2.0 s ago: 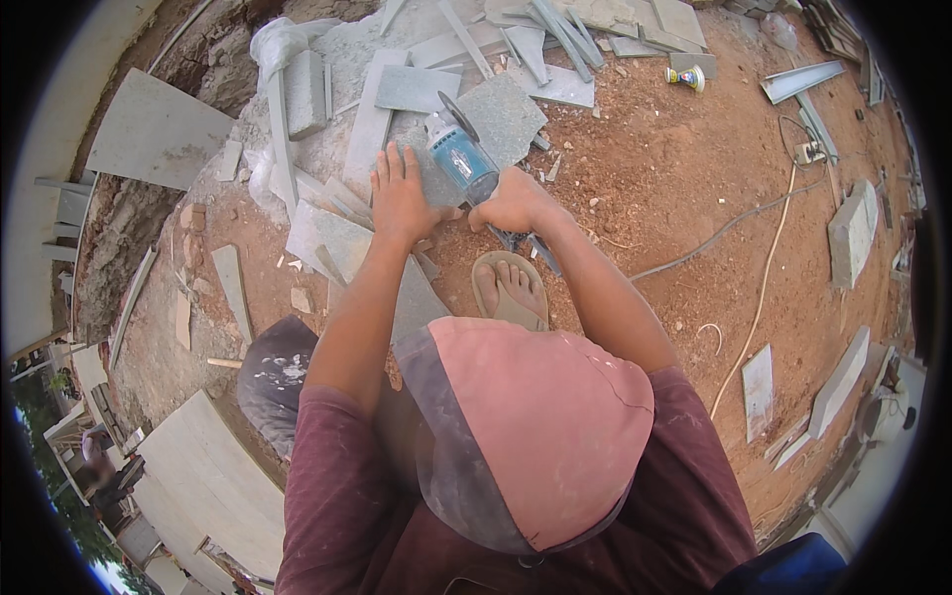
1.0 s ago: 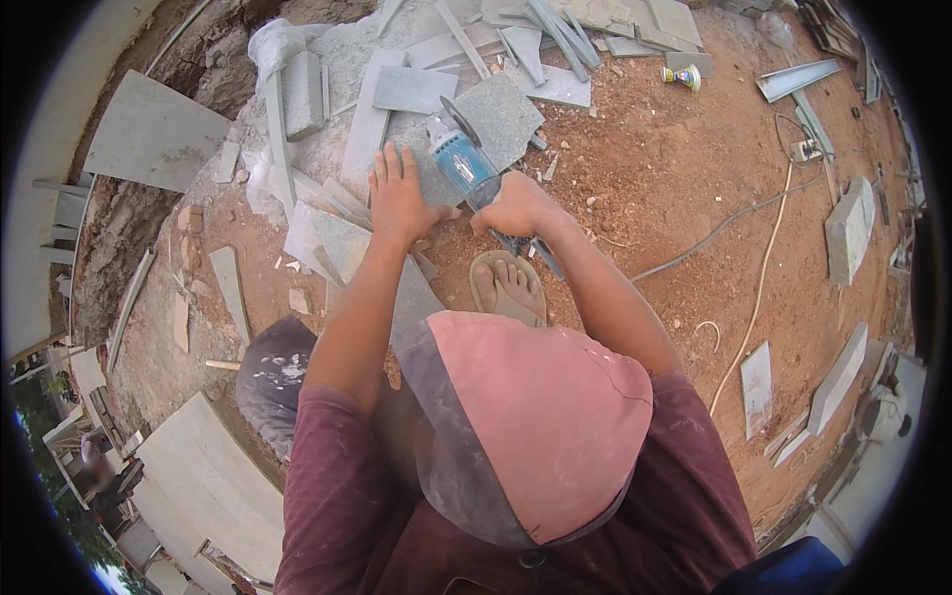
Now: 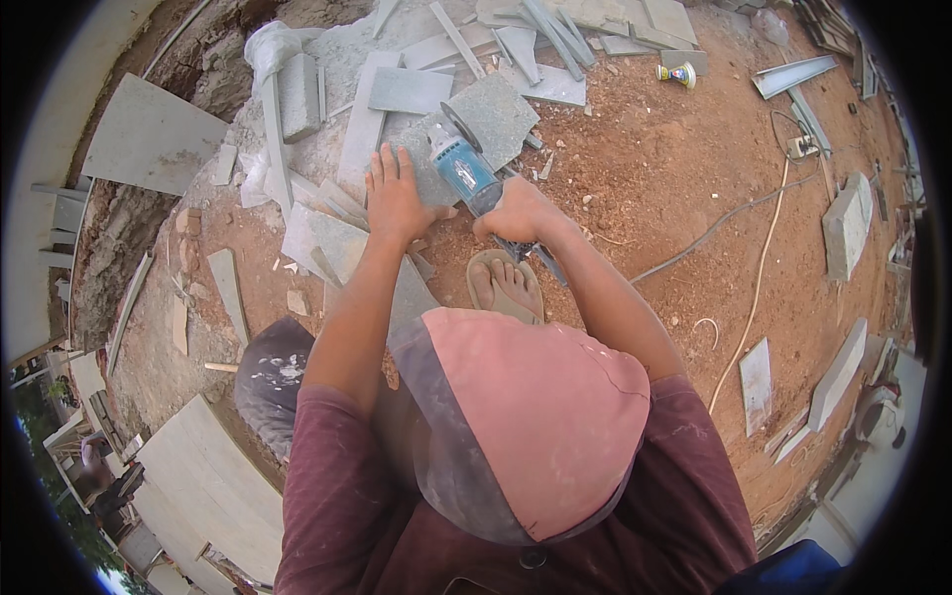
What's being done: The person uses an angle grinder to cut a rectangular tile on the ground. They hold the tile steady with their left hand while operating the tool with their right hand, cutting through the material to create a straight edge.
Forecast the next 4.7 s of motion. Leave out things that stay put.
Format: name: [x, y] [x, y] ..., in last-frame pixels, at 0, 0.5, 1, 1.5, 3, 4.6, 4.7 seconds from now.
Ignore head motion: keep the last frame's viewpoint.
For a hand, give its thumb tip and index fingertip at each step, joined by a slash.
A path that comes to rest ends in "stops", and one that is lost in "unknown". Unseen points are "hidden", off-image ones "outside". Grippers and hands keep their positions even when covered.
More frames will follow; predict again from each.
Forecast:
teal angle grinder: [467, 168] [469, 171] [471, 174] [474, 177] [480, 186] [596, 160] [596, 162]
rectangular gray stone tile: [424, 161] [425, 161] [425, 161] [426, 161] hidden [442, 160] [444, 157]
right hand: [483, 233]/[503, 221] [485, 239]/[505, 228] [489, 243]/[509, 232] [492, 247]/[508, 232] [501, 253]/[519, 244] [573, 224]/[589, 206] [573, 226]/[589, 208]

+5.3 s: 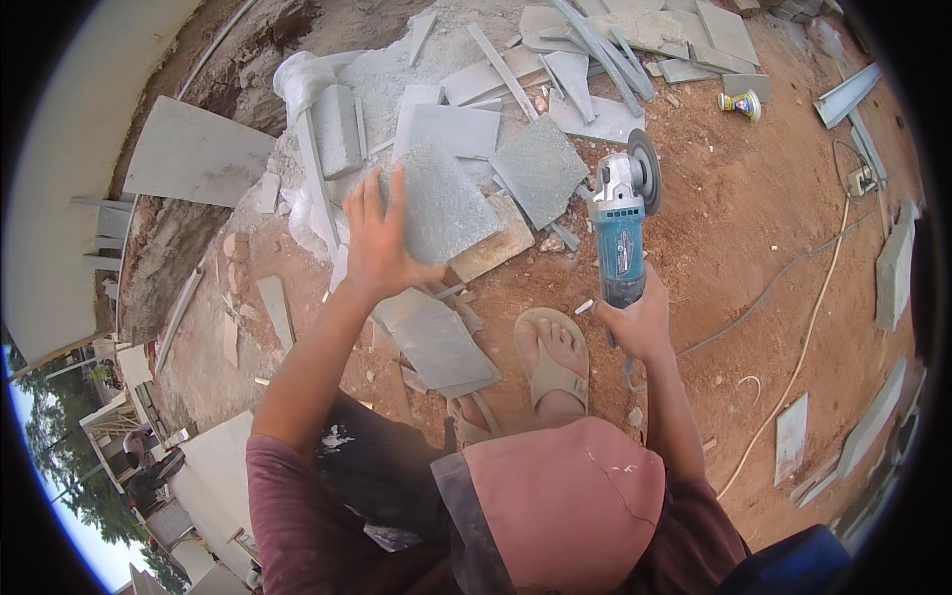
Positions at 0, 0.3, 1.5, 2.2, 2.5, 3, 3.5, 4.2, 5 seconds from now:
teal angle grinder: [622, 231] [609, 243] [603, 230] [631, 237] [646, 242] [683, 251] [697, 255] [685, 249] [631, 230]
rectangular gray stone tile: [437, 205] [365, 227] [372, 407] hidden hidden hidden hidden hidden hidden
gray stone tile offcut: [538, 170] [538, 170] [538, 170] [538, 170] [538, 170] [538, 170] [558, 183] [525, 84] [525, 84]
long pointed gray stone slab: [433, 339] [433, 339] [434, 325] [391, 295] [444, 235] [471, 226] [503, 231] [468, 235] [520, 183]
left hand: [432, 263]/[396, 165] [375, 286]/[328, 195] [492, 365]/[414, 333] [428, 366]/[366, 323] [428, 324]/[402, 247] [489, 220]/[460, 162] [546, 183]/[550, 129] [514, 204]/[454, 134] [504, 262]/[471, 164]
right hand: [600, 302]/[619, 270] [592, 311]/[608, 280] [586, 305]/[598, 277] [606, 312]/[623, 283] [619, 314]/[637, 284] [648, 310]/[665, 288] [658, 313]/[674, 289] [647, 310]/[663, 284] [604, 306]/[622, 273]

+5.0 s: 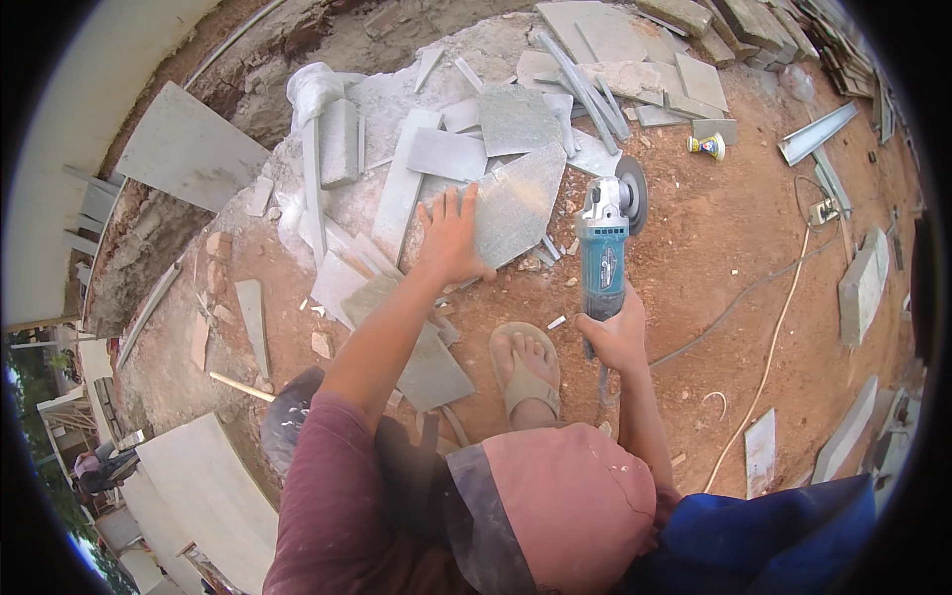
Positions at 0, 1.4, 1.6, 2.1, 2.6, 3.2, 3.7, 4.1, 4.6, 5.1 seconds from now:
teal angle grinder: [605, 248] [489, 204] [489, 202] [489, 203] [488, 204] [489, 205] [489, 207] [492, 209] [494, 213] [498, 219]
long pointed gray stone slab: [506, 208] [522, 198] [524, 195] [524, 194] hidden hidden [525, 195] stops
left hand: [486, 278]/[464, 185] [480, 236]/[451, 205] stops
right hand: [579, 316]/[596, 288] [498, 271]/[523, 242] [498, 269]/[523, 241] [499, 268]/[523, 239] [498, 268]/[523, 241] [497, 268]/[523, 242] [498, 270]/[522, 242] [501, 271]/[522, 241] [502, 277]/[528, 250] [507, 283]/[530, 254]

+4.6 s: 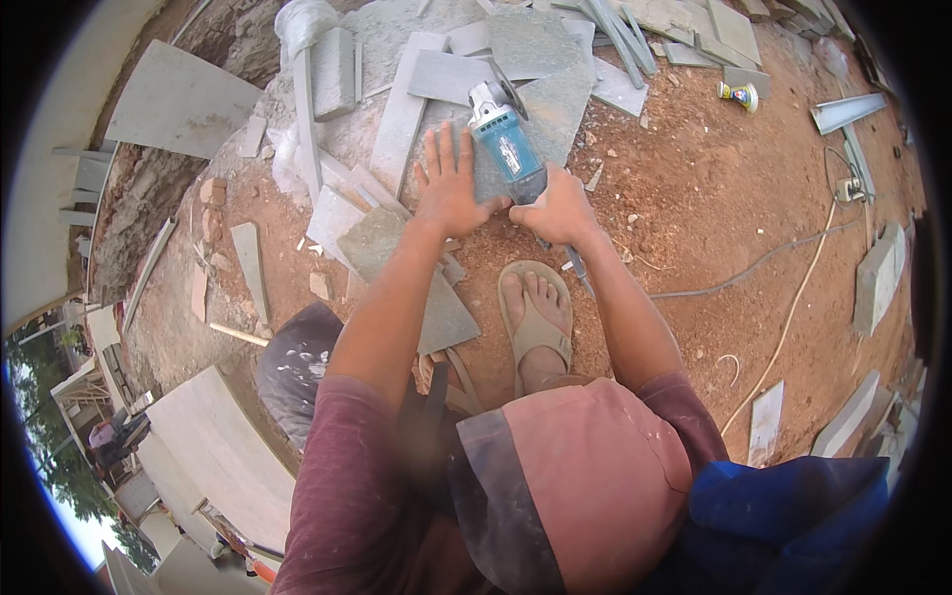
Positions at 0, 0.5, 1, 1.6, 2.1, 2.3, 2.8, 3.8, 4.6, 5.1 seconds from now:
teal angle grinder: [506, 141] [510, 147] [513, 153] [518, 162] [522, 170] [523, 172] [527, 180] [535, 195] [542, 205] [546, 210]
long pointed gray stone slab: [541, 125] [542, 125] [542, 124] [542, 123] hidden hidden hidden [516, 125] hidden hidden
right hand: [513, 211]/[542, 183] [519, 218]/[545, 187] [525, 221]/[544, 190] [527, 231]/[549, 203] [533, 239]/[553, 205] [535, 240]/[554, 210] [537, 248]/[556, 216] [543, 266]/[566, 232] [553, 276]/[570, 242] [553, 279]/[575, 253]

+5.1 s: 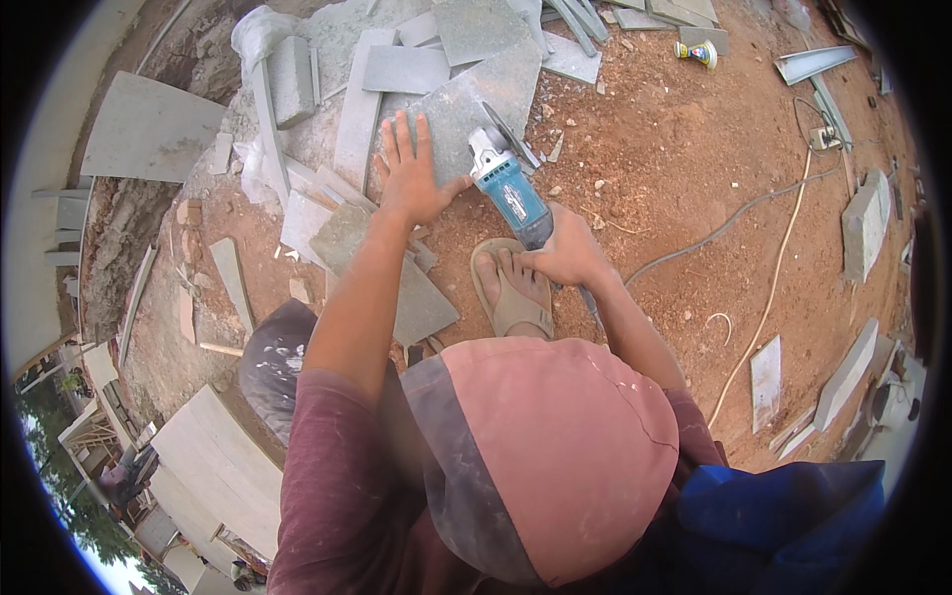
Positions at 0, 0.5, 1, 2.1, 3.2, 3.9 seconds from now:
teal angle grinder: [510, 186] [513, 194] [518, 199] [508, 177] [494, 158] [483, 147]
long pointed gray stone slab: hidden hidden hidden hidden [452, 114] [495, 99]
right hand: [524, 254]/[545, 226] [524, 259]/[544, 228] [528, 262]/[545, 231] [521, 247]/[534, 211] [511, 226]/[522, 190] [502, 210]/[511, 179]

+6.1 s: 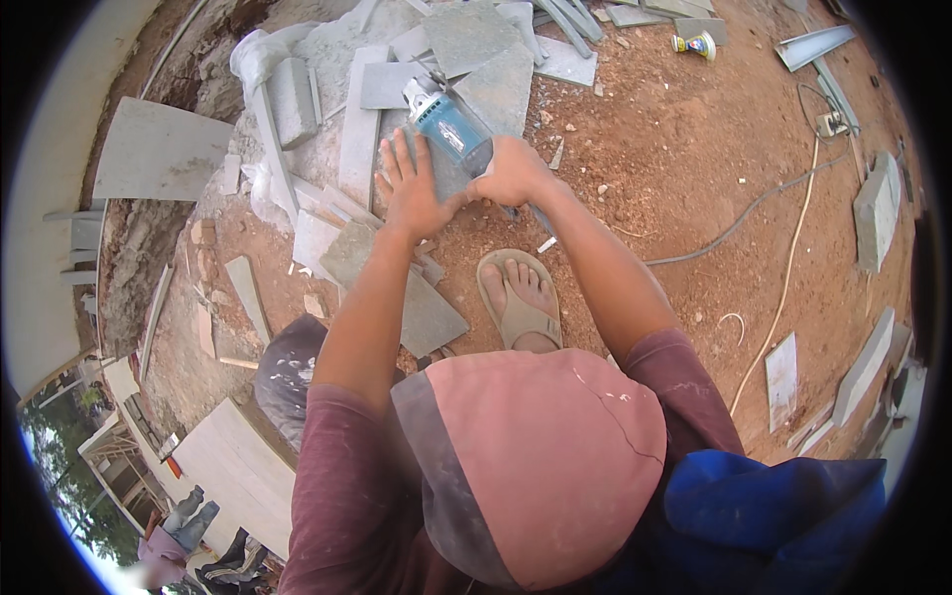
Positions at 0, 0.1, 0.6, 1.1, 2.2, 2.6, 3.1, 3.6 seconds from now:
teal angle grinder: [448, 126] [451, 124] [473, 146] [495, 174] [518, 201] [518, 194] [450, 120] [447, 118]
long pointed gray stone slab: [485, 107] [488, 107] [489, 106] hidden [467, 120] [467, 120] [490, 103] hidden
right hand: [468, 198]/[499, 169] [470, 196]/[499, 168] [498, 212]/[513, 184] [514, 238]/[528, 206] [538, 267]/[551, 233] [533, 262]/[548, 222] [471, 185]/[490, 155] [468, 178]/[489, 152]

